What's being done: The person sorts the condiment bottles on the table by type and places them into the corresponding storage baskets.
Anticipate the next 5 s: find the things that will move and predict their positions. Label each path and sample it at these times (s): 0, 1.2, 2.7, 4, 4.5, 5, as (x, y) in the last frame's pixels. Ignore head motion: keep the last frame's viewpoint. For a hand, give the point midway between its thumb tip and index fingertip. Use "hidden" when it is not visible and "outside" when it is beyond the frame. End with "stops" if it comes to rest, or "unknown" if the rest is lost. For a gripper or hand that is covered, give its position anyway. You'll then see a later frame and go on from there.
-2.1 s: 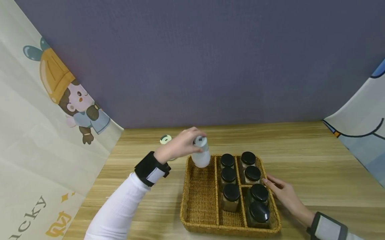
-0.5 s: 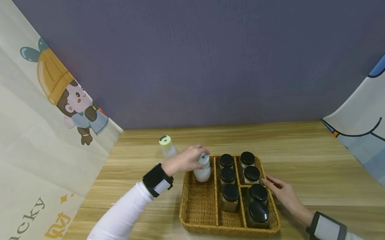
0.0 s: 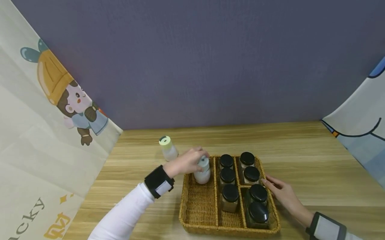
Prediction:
left hand: (208, 165) (206, 165) (180, 140) (172, 140) stops

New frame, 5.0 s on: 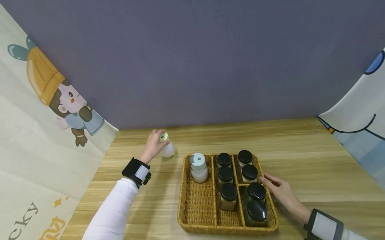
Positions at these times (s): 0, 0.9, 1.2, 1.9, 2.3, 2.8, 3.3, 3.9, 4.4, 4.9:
white shaker bottle with light green lid: (167, 145) (170, 146) (172, 148) (174, 154) (175, 159) (180, 169) (188, 178) (195, 184) (198, 187) (199, 188)
left hand: (168, 137) (173, 138) (175, 140) (177, 146) (179, 152) (185, 162) (193, 172) (202, 179) (205, 182) (206, 183)

